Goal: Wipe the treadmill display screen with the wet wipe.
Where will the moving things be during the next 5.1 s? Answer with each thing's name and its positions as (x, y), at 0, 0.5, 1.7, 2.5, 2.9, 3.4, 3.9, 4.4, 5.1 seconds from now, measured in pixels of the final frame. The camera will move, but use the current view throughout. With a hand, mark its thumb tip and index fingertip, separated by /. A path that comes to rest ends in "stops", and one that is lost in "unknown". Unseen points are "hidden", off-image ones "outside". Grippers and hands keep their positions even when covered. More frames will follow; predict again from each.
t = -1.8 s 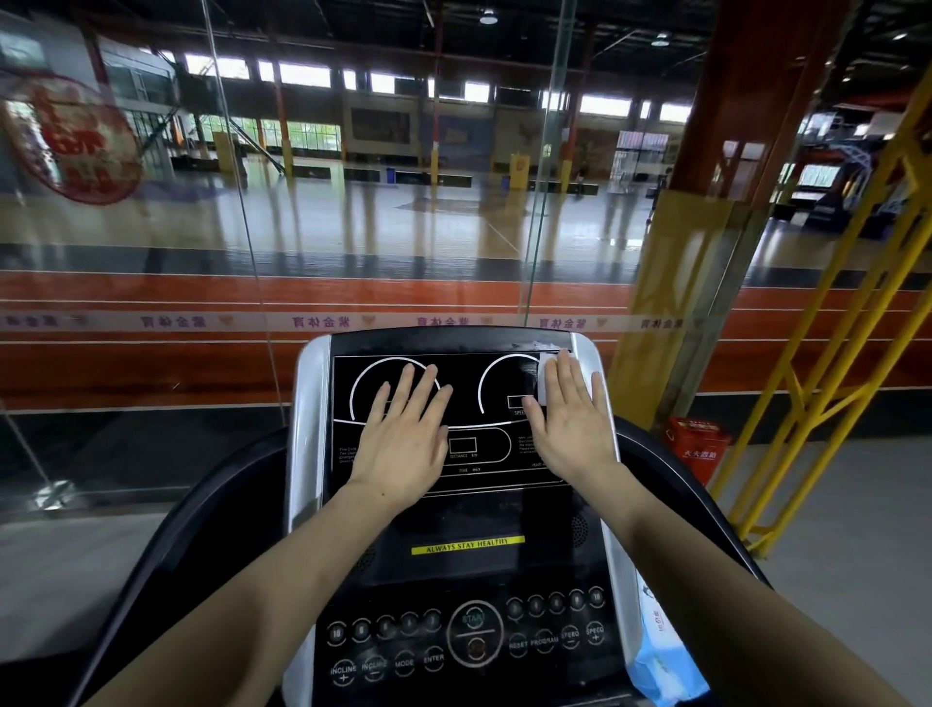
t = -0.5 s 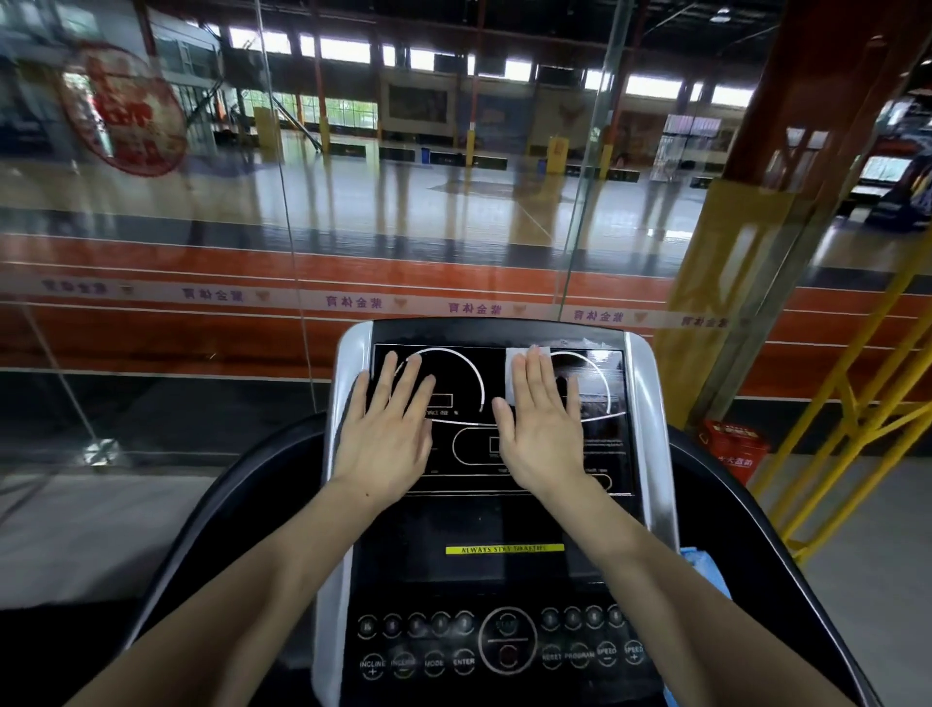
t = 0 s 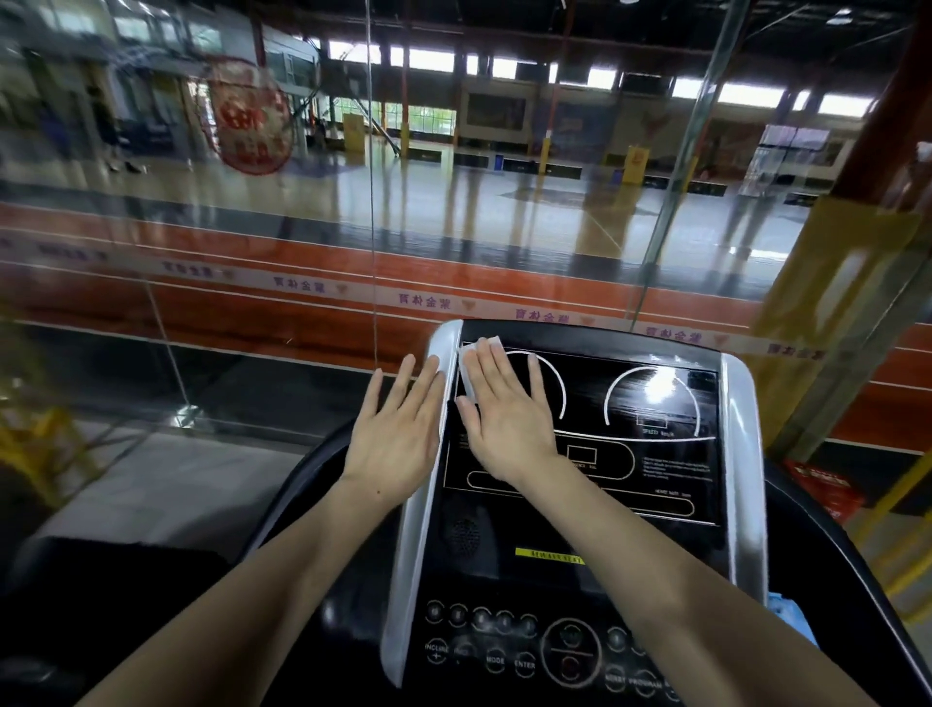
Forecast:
white wet wipe: (478, 366) (496, 379) (672, 414) (478, 414) (636, 426) (693, 463) (542, 420) (478, 447) (697, 467)
left hand: (434, 415)/(435, 371) (448, 425)/(450, 379) (541, 447)/(549, 399) (438, 452)/(436, 402) (563, 480)/(563, 426) (600, 497)/(600, 440) (450, 476)/(444, 423) (427, 483)/(426, 428) (611, 511)/(613, 455)
right hand: (464, 394)/(474, 349) (491, 413)/(496, 364) (631, 438)/(673, 398) (474, 461)/(478, 405) (621, 470)/(636, 414) (663, 497)/(693, 451) (518, 456)/(537, 407) (479, 494)/(477, 439) (675, 506)/(700, 459)

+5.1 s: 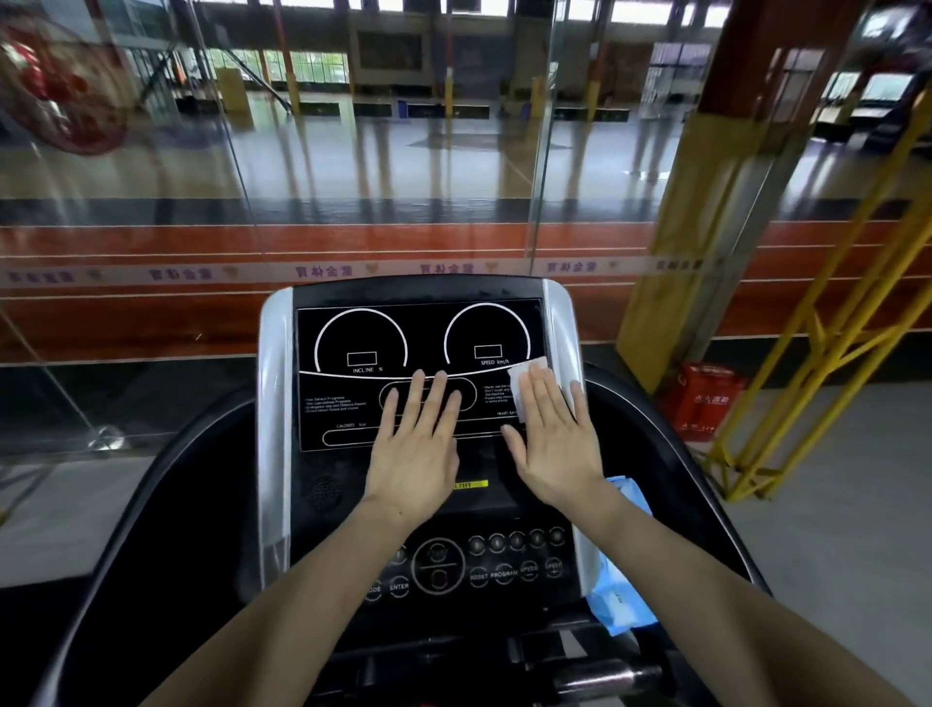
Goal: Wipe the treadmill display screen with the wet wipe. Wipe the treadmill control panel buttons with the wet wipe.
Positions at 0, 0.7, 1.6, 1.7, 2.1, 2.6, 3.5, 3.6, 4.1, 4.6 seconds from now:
white wet wipe: (529, 386) (363, 400) (417, 438) (447, 435) (534, 430) (534, 455) (503, 512) (500, 518) (491, 519) (513, 502)
left hand: (452, 441)/(450, 390) (297, 466)/(290, 416) (348, 478)/(343, 432) (371, 476)/(366, 430) (439, 474)/(431, 429) (440, 495)/(431, 449) (473, 508)/(475, 481) (468, 507)/(472, 480) (458, 496)/(466, 490) (477, 508)/(491, 511)
right hand: (511, 424)/(533, 378) (346, 442)/(362, 392) (432, 473)/(418, 431) (464, 470)/(449, 429) (566, 473)/(539, 434) (577, 469)/(538, 454) (518, 517)/(512, 491) (513, 522)/(521, 477) (513, 526)/(511, 524) (534, 495)/(533, 500)

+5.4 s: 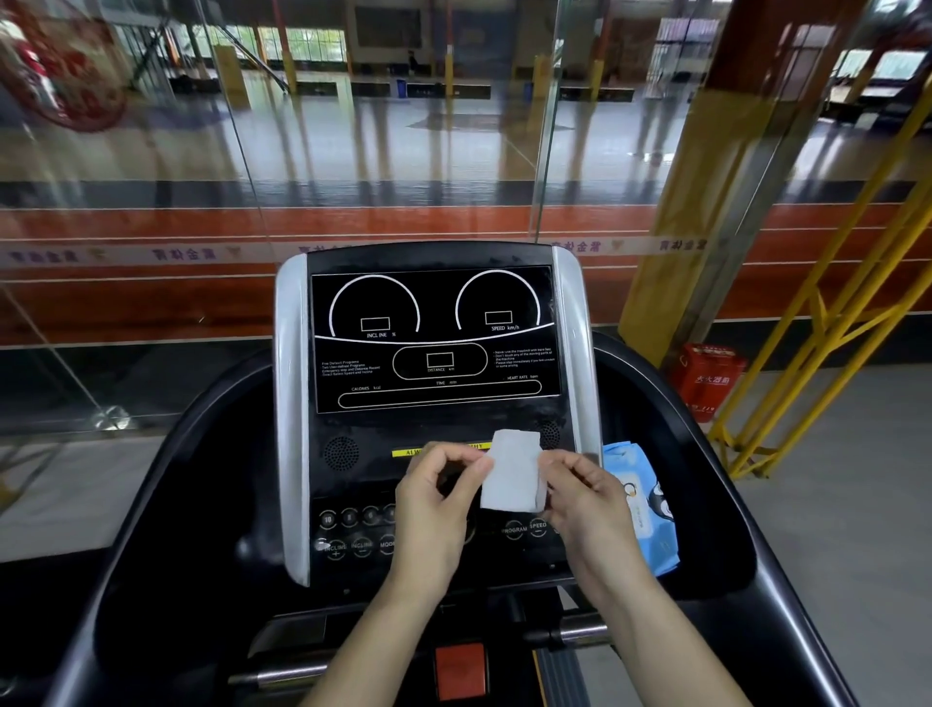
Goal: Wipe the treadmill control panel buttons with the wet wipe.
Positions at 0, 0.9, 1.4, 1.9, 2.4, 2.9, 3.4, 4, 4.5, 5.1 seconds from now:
white wet wipe: (514, 471) (516, 478) (546, 504) (558, 491) (543, 528) (540, 512) (589, 470) (562, 500) (561, 505) (548, 533)
left hand: (487, 461)/(486, 460) (466, 455)/(465, 440) (523, 491)/(517, 463) (527, 498)/(532, 488) (520, 495)/(522, 500) (561, 543)/(569, 522) (518, 532)/(525, 502) (499, 532)/(485, 472) (497, 529)/(487, 473) (484, 524)/(473, 467)
right hand: (543, 459)/(532, 461) (537, 456)/(536, 459) (566, 437)/(565, 446) (563, 497)/(564, 463) (553, 516)/(555, 522) (563, 513)/(540, 518) (600, 492)/(593, 490) (544, 543)/(564, 495) (543, 550)/(558, 502) (537, 587)/(546, 529)

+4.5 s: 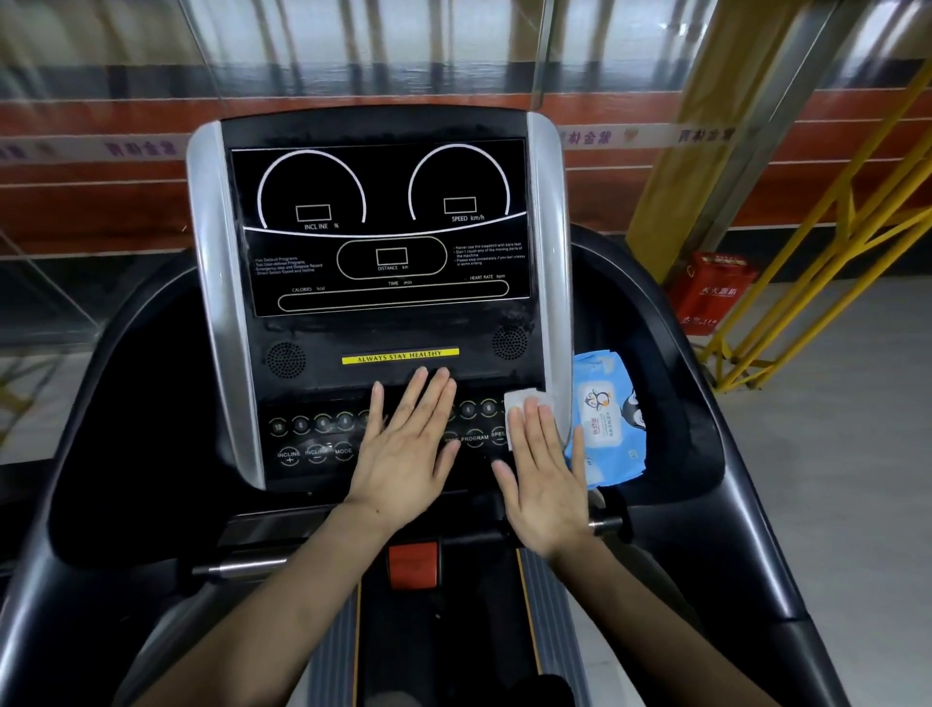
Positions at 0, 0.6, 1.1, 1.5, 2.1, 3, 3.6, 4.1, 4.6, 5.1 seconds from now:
white wet wipe: (526, 414) (511, 441) (482, 449) (463, 447) (444, 426) (414, 414) (396, 445) (381, 465) (365, 452) (345, 431)
left hand: (454, 437)/(445, 381) (441, 432)/(429, 374) (431, 432)/(424, 376) (398, 441)/(387, 384) (392, 473)/(375, 418) (373, 496)/(352, 447) (356, 499)/(332, 449) (340, 502)/(317, 452) (329, 508)/(306, 457) (301, 515)/(278, 463)
right hand: (504, 458)/(523, 410) (496, 492)/(509, 438) (483, 499)/(481, 446) (479, 497)/(466, 446) (469, 468)/(444, 421) (438, 457)/(415, 410) (421, 495)/(396, 445) (410, 507)/(378, 462) (390, 489)/(364, 441) (370, 472)/(346, 424)

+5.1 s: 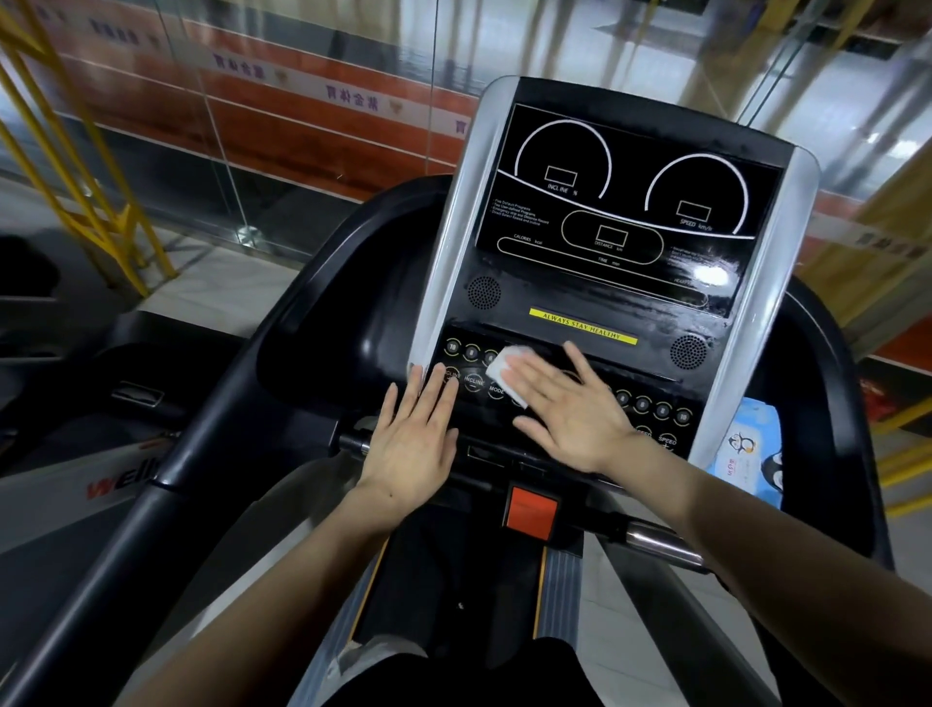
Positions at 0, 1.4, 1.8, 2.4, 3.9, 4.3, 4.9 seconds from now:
white wet wipe: (511, 372) (476, 352) (462, 345) (455, 357) (448, 330) (484, 349) (493, 354)
left hand: (452, 427)/(448, 376) (406, 388)/(417, 336) (394, 386)/(413, 332) (393, 385)/(413, 331) (391, 383)/(414, 327) (396, 380)/(414, 325) (400, 381)/(419, 324)
right hand: (521, 416)/(512, 367) (467, 398)/(474, 349) (454, 390)/(463, 341) (450, 397)/(458, 351) (442, 374)/(453, 330) (464, 386)/(486, 346) (470, 393)/(493, 351)

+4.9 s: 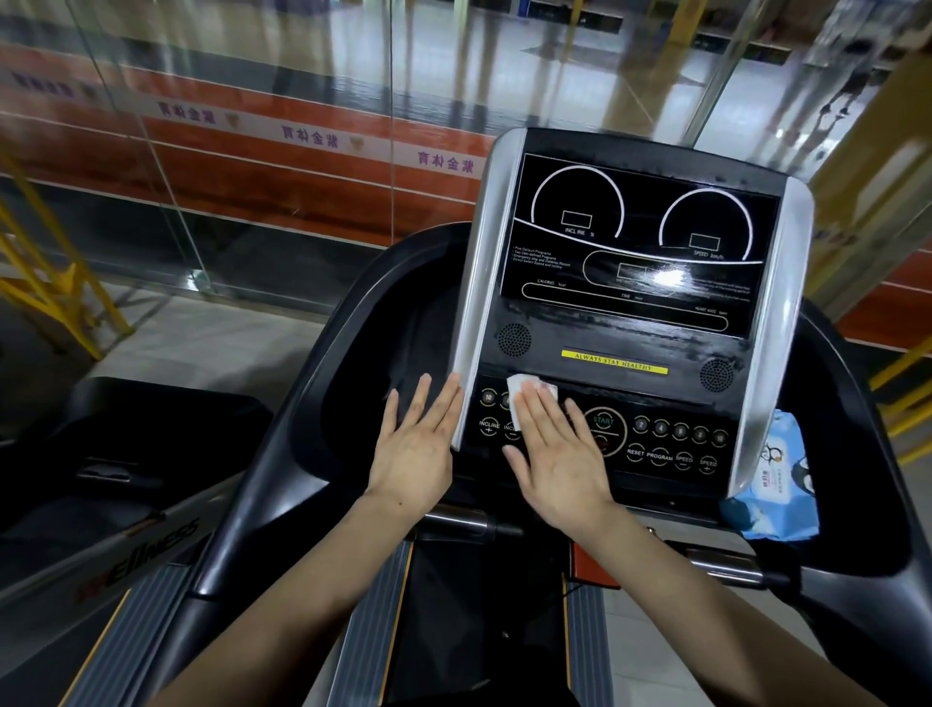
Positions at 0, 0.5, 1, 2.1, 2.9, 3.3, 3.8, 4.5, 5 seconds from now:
white wet wipe: (530, 399) (484, 384) (529, 399) (721, 435) (620, 423) (510, 396) (486, 417) (690, 444) (715, 480)
left hand: (441, 440)/(455, 380) (448, 439)/(456, 383) (483, 451)/(486, 394) (654, 492)/(664, 433) (524, 480)/(531, 422) (449, 462)/(453, 401) (450, 467)/(464, 402) (625, 493)/(639, 434) (643, 518)/(653, 460)
right hand: (512, 443)/(528, 396) (472, 427)/(482, 380) (519, 440)/(530, 392) (703, 477)/(723, 432) (599, 462)/(614, 417) (494, 439)/(503, 392) (486, 461)/(488, 410) (682, 488)/(689, 437) (707, 524)/(713, 475)

